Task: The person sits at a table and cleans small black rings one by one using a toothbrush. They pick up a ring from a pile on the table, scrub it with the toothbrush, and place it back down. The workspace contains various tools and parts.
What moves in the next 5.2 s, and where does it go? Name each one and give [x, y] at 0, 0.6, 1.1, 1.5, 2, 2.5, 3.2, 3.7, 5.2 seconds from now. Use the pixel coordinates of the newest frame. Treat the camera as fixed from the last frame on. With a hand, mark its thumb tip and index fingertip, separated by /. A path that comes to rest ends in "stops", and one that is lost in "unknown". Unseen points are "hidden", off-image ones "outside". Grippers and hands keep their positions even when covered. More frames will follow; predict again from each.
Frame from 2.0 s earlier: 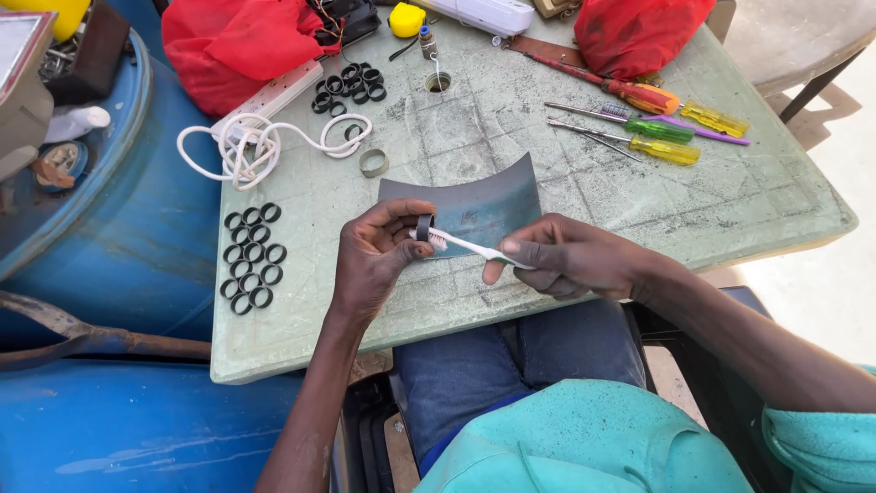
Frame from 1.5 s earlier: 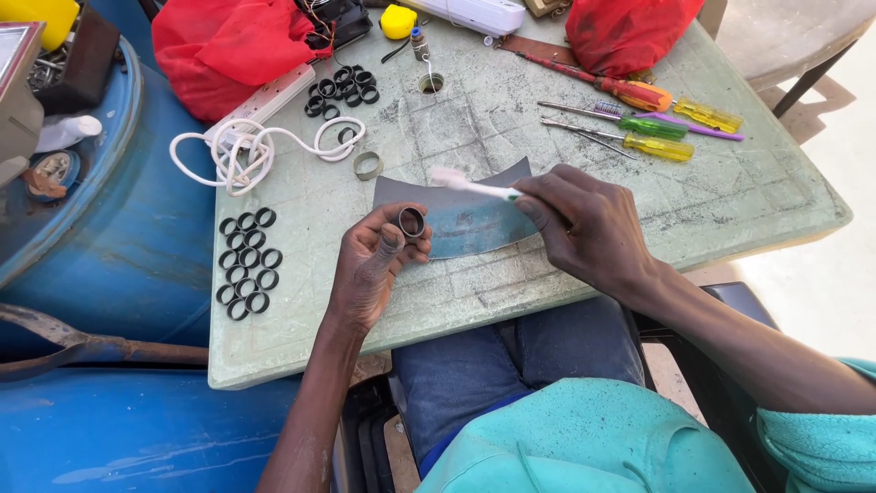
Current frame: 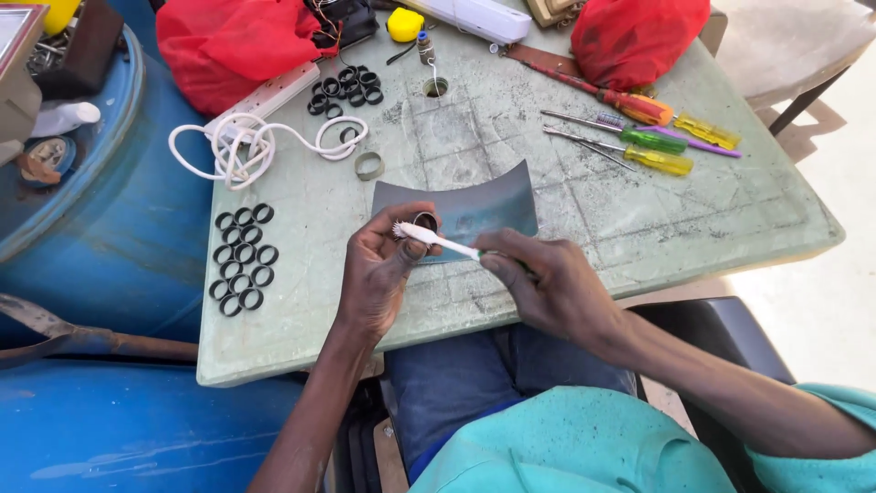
white and green toothbrush: [458, 248] [482, 227] [486, 218] [474, 236] [496, 206] [475, 228] [509, 223] [537, 219] [519, 215]
small black ring: [424, 225] [413, 224] [414, 232] [423, 239] [412, 231] [423, 232] [373, 226] [197, 245] [221, 242]
left hand: [422, 237]/[428, 204] [424, 238]/[422, 204] [431, 247]/[421, 210] [443, 258]/[432, 215] [425, 245]/[412, 209] [427, 248]/[419, 220] [380, 237]/[375, 206] [206, 253]/[183, 224] [371, 177]/[364, 164]
right hand: [488, 257]/[464, 243] [505, 236]/[487, 225] [511, 219]/[490, 206] [503, 237]/[490, 229] [524, 219]/[498, 258] [497, 235]/[491, 243] [544, 238]/[522, 277] [566, 227]/[546, 265] [552, 220]/[533, 211]

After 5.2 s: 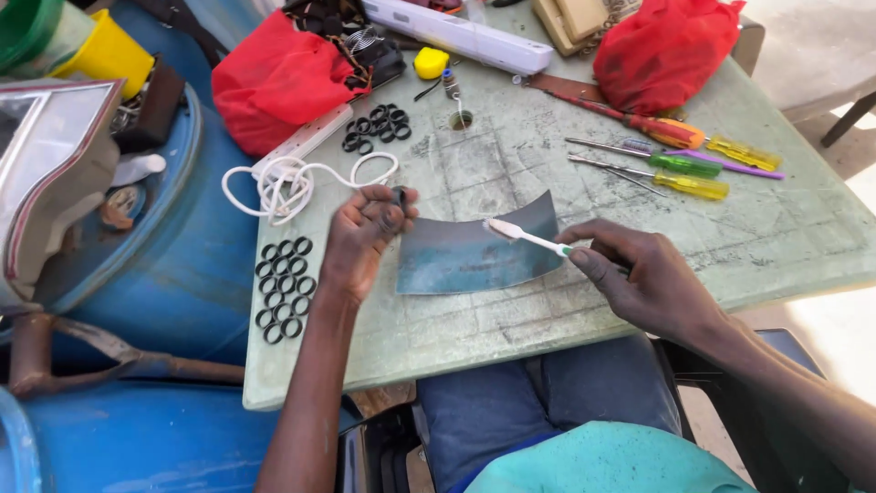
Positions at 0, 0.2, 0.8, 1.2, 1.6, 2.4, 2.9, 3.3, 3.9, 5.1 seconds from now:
white and green toothbrush: [543, 242] [510, 247] [495, 282] [536, 208] [495, 264] [504, 254] [491, 269] [500, 260] [522, 244] [499, 275]
small black ring: [400, 199] [426, 242] [451, 270] [431, 247] [442, 257] [451, 265] [452, 272] [456, 273] [429, 254] [425, 257]
left hand: [399, 208]/[393, 194] [423, 252]/[430, 221] [459, 282]/[453, 247] [427, 258]/[433, 234] [436, 265]/[447, 243] [456, 280]/[435, 213] [458, 283]/[452, 229] [466, 287]/[450, 217] [442, 266]/[437, 241] [413, 239]/[420, 262]
right hand: [577, 248]/[557, 238] [542, 249]/[526, 235] [519, 278]/[499, 285] [562, 228]/[537, 219] [521, 275]/[506, 260] [530, 263]/[511, 250] [523, 272]/[507, 258] [528, 265]/[513, 256] [550, 252]/[524, 270] [530, 284]/[515, 267]

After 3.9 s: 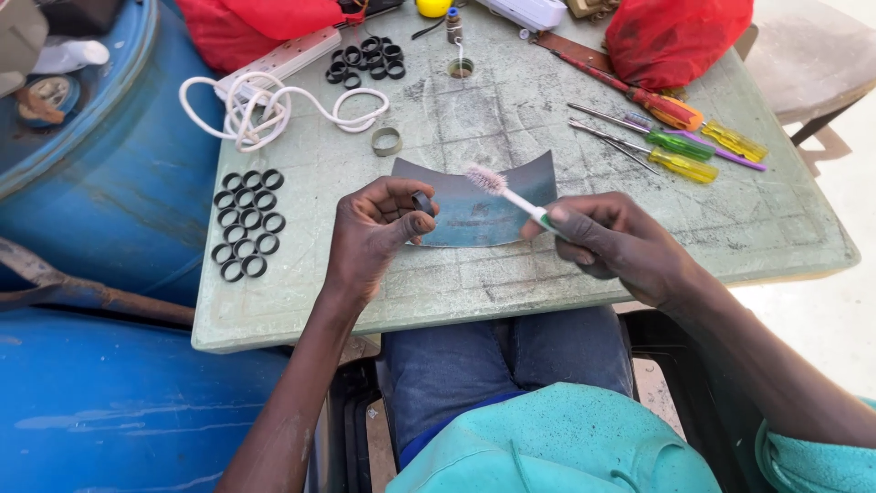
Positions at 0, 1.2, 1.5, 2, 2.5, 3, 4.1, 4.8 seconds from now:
white and green toothbrush: [523, 204] [497, 232] [481, 252] [500, 225] [499, 220] [495, 221] [546, 235] [557, 221]
small black ring: [423, 203] [416, 207] [420, 209] [423, 205] [444, 212] [453, 221] [219, 196] [237, 192]
left hand: [437, 217]/[431, 191] [406, 185]/[409, 212] [410, 187]/[414, 213] [412, 186]/[413, 204] [437, 205]/[439, 190] [453, 220]/[464, 207] [242, 198]/[235, 168] [254, 200]/[244, 175]
right hand: [552, 214]/[520, 231] [528, 245]/[515, 226] [514, 261]/[499, 243] [528, 243]/[515, 218] [540, 229]/[519, 215] [541, 231]/[517, 209] [579, 261]/[539, 270] [588, 249]/[544, 261]

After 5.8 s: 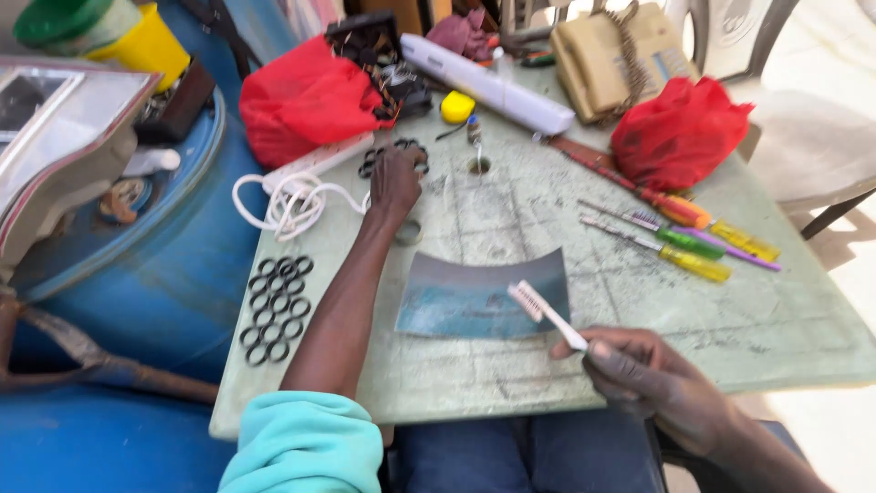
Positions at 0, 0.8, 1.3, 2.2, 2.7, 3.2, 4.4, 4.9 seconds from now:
white and green toothbrush: [558, 322] [516, 287] [501, 313] [515, 283] [504, 307] [500, 331] [520, 290] [519, 293]
small black ring: hidden [437, 273] [457, 297] [449, 287] [452, 291] [460, 303] [433, 277] [445, 278]
left hand: [418, 174]/[422, 158] [422, 271]/[435, 253] [456, 306]/[462, 280] [430, 288]/[455, 285] [432, 283]/[463, 288] [450, 295]/[464, 283] [415, 277]/[430, 259] [442, 294]/[445, 257]
right hand: [590, 350]/[551, 361] [549, 299]/[527, 277] [532, 322]/[510, 313] [537, 307]/[520, 279] [543, 313]/[521, 302] [528, 335]/[527, 364] [540, 304]/[534, 293] [543, 302]/[533, 288]

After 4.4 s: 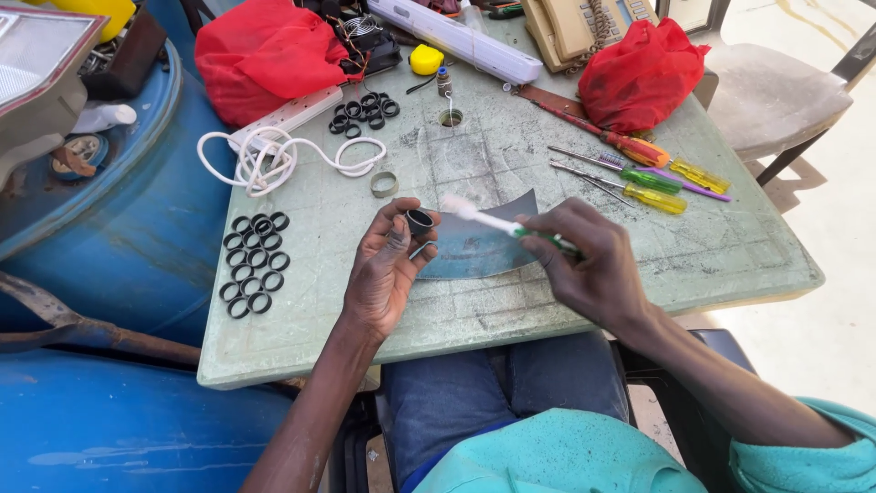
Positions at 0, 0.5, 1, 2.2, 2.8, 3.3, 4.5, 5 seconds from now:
white and green toothbrush: [504, 225] [503, 228] [493, 237] [492, 253] [507, 225] [477, 256] [490, 266] [509, 272]
small black ring: [419, 220] [429, 221] [440, 234] [443, 246] [412, 228] [418, 229] [443, 250] [447, 244]
left hand: [401, 220]/[414, 204] [429, 233]/[430, 200] [443, 241]/[433, 190] [460, 256]/[457, 220] [415, 231]/[429, 206] [407, 223]/[447, 211] [453, 256]/[456, 227] [452, 254]/[448, 226]
right hand: [523, 236]/[517, 227] [526, 235]/[516, 223] [523, 243]/[510, 229] [519, 255]/[503, 264] [522, 237]/[515, 221] [506, 264]/[489, 252] [515, 269]/[507, 285] [530, 264]/[535, 305]

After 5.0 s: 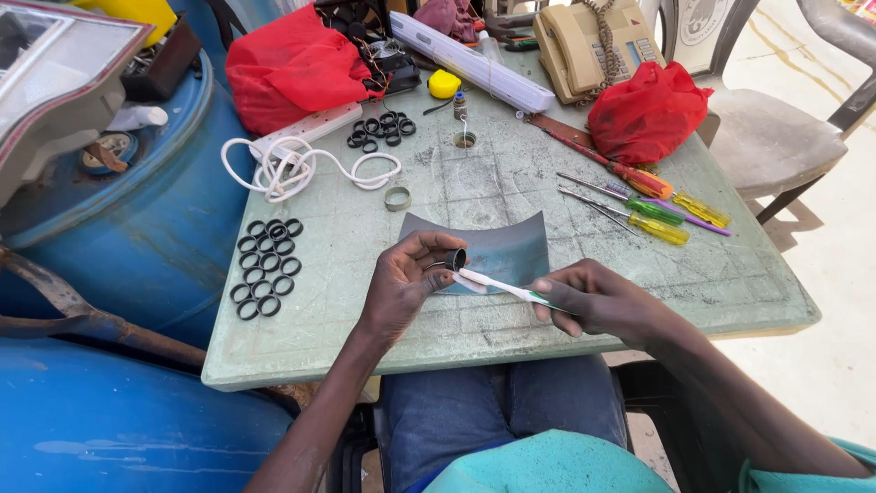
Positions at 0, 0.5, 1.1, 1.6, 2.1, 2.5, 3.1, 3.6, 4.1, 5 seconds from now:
white and green toothbrush: [513, 290] [528, 242] [546, 278] [550, 282] [545, 278] [539, 279] [489, 239] [488, 254] [507, 257] [531, 225]
small black ring: [456, 259] [457, 251] [231, 237] [245, 230] [249, 230] [253, 229] stops
small black ring: hidden hidden hidden hidden hidden hidden [418, 232] [441, 262] [431, 260] [427, 254]
left hand: [458, 270]/[456, 242] [458, 265]/[460, 238] [232, 247]/[223, 216] [239, 245]/[242, 204] [344, 157]/[350, 135] [343, 146]/[352, 154] [412, 234]/[422, 216] [433, 258]/[442, 248] [433, 265]/[432, 244] [416, 259]/[430, 241]
right hand: [533, 283]/[537, 324] [549, 252]/[535, 274] [575, 283]/[560, 305] [580, 288]/[562, 308] [574, 288]/[556, 313] [567, 289]/[549, 315] [518, 243]/[509, 237] [527, 258]/[499, 252] [522, 258]/[497, 276] [539, 237]/[533, 218]

